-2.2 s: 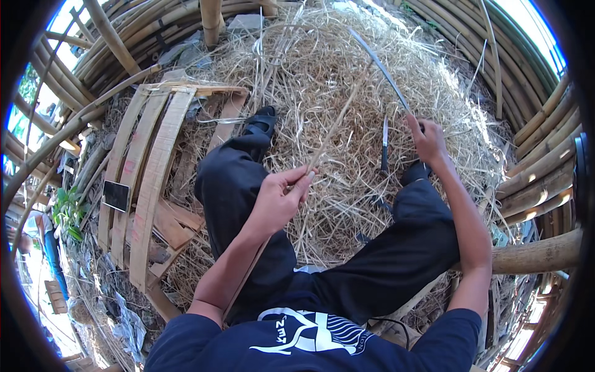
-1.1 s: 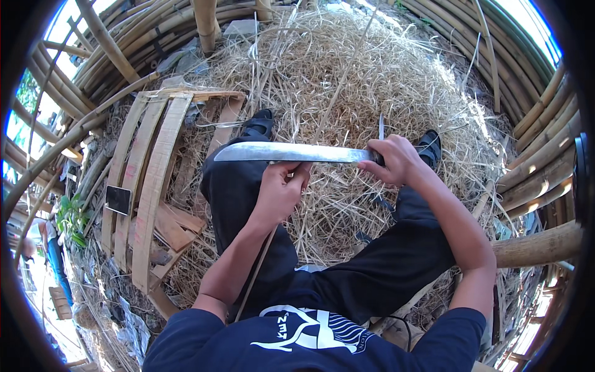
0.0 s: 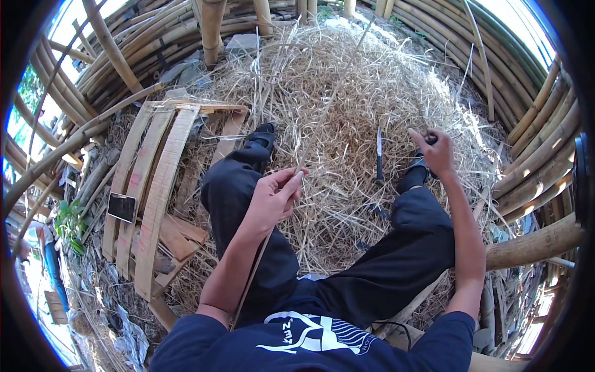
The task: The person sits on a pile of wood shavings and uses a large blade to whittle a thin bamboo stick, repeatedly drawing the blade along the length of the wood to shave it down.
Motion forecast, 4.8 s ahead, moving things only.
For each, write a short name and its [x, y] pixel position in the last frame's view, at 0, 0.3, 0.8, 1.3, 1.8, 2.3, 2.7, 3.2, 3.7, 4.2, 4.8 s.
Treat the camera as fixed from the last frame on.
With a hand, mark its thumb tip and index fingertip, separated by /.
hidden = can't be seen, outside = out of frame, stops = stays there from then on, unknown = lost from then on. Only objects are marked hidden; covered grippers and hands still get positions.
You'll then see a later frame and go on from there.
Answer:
large machete with black handle: [409, 96] [363, 80] [363, 71] [357, 63] [341, 61] [363, 75] [366, 78] [369, 80] [358, 97] [283, 142] [312, 121]
thin bamboo stick: [299, 174] [313, 162] [171, 136] [113, 47] [244, 78] [272, 165] [287, 177] [298, 195] [299, 175] [296, 152] [305, 155]
left hand: [298, 177]/[308, 174] [311, 164]/[322, 161] [201, 56]/[210, 45] [107, 19]/[104, 11] [151, 110]/[153, 111] [250, 179]/[256, 173] [278, 201]/[297, 191] [286, 207]/[288, 193] [297, 185]/[305, 187] [298, 158]/[308, 164] [308, 159]/[316, 152]
right hand: [413, 131]/[423, 145] [376, 135]/[389, 145] [361, 119]/[369, 132] [351, 116]/[357, 128] [331, 106]/[334, 124] [339, 93]/[340, 111] [342, 105]/[350, 120] [345, 105]/[357, 120] [354, 123]/[362, 140] [350, 170]/[357, 165] [373, 146]/[377, 145]

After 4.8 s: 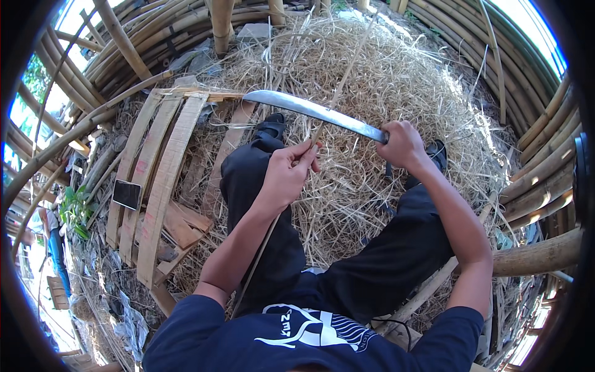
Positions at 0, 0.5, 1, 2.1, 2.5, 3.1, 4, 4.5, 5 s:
large machete with black handle: [321, 113] [322, 102] [329, 95] [320, 133] [371, 72] [378, 73] [309, 157] [402, 90] [318, 143]
thin bamboo stick: [311, 147] [310, 146] [311, 153] [316, 154] [306, 161] [324, 153] [318, 175] [325, 170] [321, 162]
left hand: [314, 151]/[323, 145] [313, 152]/[322, 147] [316, 156]/[324, 152] [320, 157]/[325, 154] [308, 165]/[317, 159] [325, 159]/[332, 154] [323, 171]/[323, 183] [325, 178]/[331, 174] [321, 170]/[326, 162]
right hand: [381, 141]/[386, 140] [379, 138]/[384, 139] [385, 134]/[388, 137] [386, 148]/[391, 143] [406, 117]/[410, 124] [386, 118]/[392, 134] [377, 180]/[382, 174] [416, 135]/[420, 142] [381, 171]/[384, 165]

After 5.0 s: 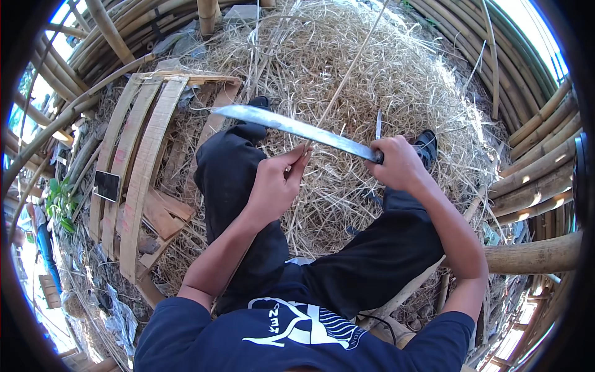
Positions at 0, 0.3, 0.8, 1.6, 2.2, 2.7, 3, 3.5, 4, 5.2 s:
large machete with black handle: [302, 129] [296, 142] [374, 83] [366, 94] [353, 100] [349, 101] [345, 98] [347, 92] [314, 114] [341, 95]
thin bamboo stick: [305, 151] [305, 157] [309, 165] [339, 163] [330, 171] [331, 170] [334, 161] [338, 154] [319, 148] [319, 155]
left hand: [305, 160]/[310, 150] [307, 162]/[308, 155] [308, 178]/[312, 167] [346, 351]/[390, 334] outside outside [179, 221]/[189, 260] [339, 159]/[339, 156] [322, 155]/[328, 148] [320, 164]/[326, 150]
right hand: [369, 162]/[373, 155] [370, 158]/[377, 153] [394, 131]/[402, 138] [359, 129]/[366, 138] [349, 132]/[352, 141] [348, 134]/[352, 145] [347, 134]/[350, 144] [346, 133]/[350, 145] [354, 151]/[367, 158] [378, 135]/[386, 146]

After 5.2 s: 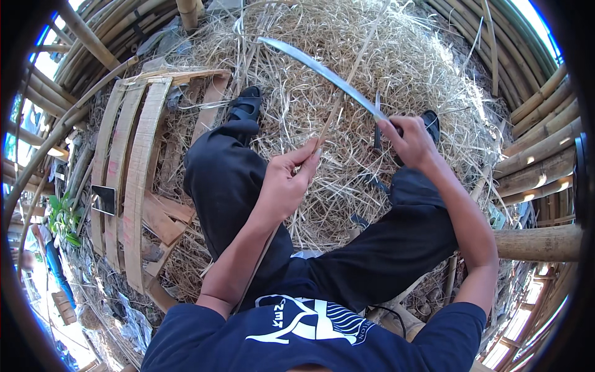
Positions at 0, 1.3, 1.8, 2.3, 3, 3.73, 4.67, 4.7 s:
large machete with black handle: [335, 80] [294, 123] [309, 111] [303, 113] [304, 120] [318, 109] [322, 103] [322, 104]
thin bamboo stick: [316, 147] [308, 143] [308, 141] [305, 141] [306, 146] [306, 155] [297, 157] [297, 158]
left hand: [318, 157]/[323, 141] [310, 153]/[318, 139] [311, 153]/[318, 142] [309, 154]/[318, 142] [308, 155]/[317, 143] [308, 162]/[316, 149] [297, 172]/[305, 159] [296, 172]/[305, 159]
right hand: [378, 121]/[387, 132] [363, 145]/[374, 153] [364, 139]/[382, 143] [361, 144]/[375, 148] [364, 144]/[380, 145] [376, 132]/[386, 135] [376, 129]/[387, 139] [374, 131]/[385, 140]

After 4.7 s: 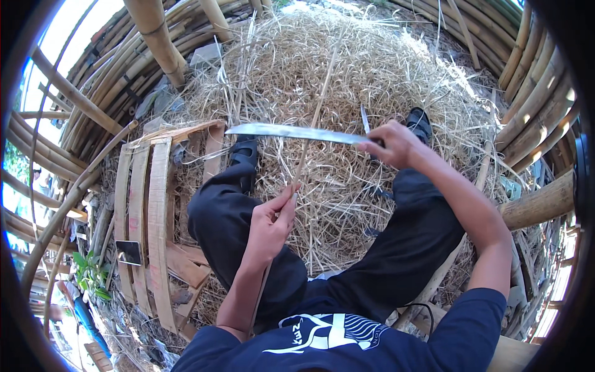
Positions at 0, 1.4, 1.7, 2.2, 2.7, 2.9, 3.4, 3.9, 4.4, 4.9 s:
large machete with black handle: [307, 134] [320, 135] [313, 152] [327, 143] [318, 174] [325, 158] [338, 144] [324, 181] [323, 165] [315, 158]
thin bamboo stick: [293, 189] [298, 222] [299, 229] [294, 235] [296, 232] [297, 234] [304, 233] [312, 233] [311, 232] [291, 224]
left hand: [295, 201]/[301, 187] [288, 270]/[293, 257] [286, 286]/[291, 274] [275, 299]/[280, 287] [277, 302]/[283, 292] [279, 299]/[285, 289] [283, 305]/[288, 292] [289, 299]/[295, 290] [281, 299]/[287, 312] [262, 287]/[266, 302]
right hand: [358, 146]/[374, 151] [363, 149]/[381, 153] [360, 163]/[381, 161] [364, 150]/[383, 152] [364, 172]/[381, 166] [367, 166]/[386, 164] [373, 151]/[396, 152] [367, 180]/[390, 171] [369, 173]/[392, 165] [364, 168]/[391, 163]

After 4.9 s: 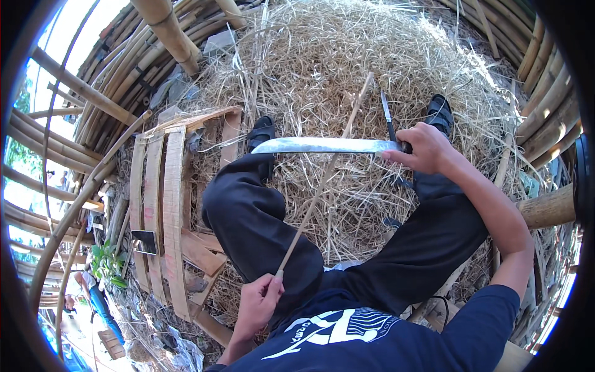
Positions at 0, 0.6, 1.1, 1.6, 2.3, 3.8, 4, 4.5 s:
large machete with black handle: [335, 145] [351, 112] [345, 129] [356, 104] [339, 154] [337, 150] [350, 169] [346, 176]
thin bamboo stick: [309, 214] [300, 202] [289, 205] [292, 204] [293, 205] [217, 245] [204, 211] [190, 103]
left hand: [278, 278]/[282, 293] [280, 265]/[289, 266] [279, 265]/[278, 249] [280, 267]/[278, 250] [278, 268]/[276, 251] [207, 266]/[204, 258] [199, 218]/[196, 216] [226, 125]/[220, 118]
right hand: [385, 156]/[413, 152] [398, 136]/[421, 139] [393, 146]/[414, 148] [397, 134]/[417, 144] [390, 158]/[411, 146] [364, 163]/[392, 173] [368, 179]/[394, 187] [350, 195]/[359, 192]

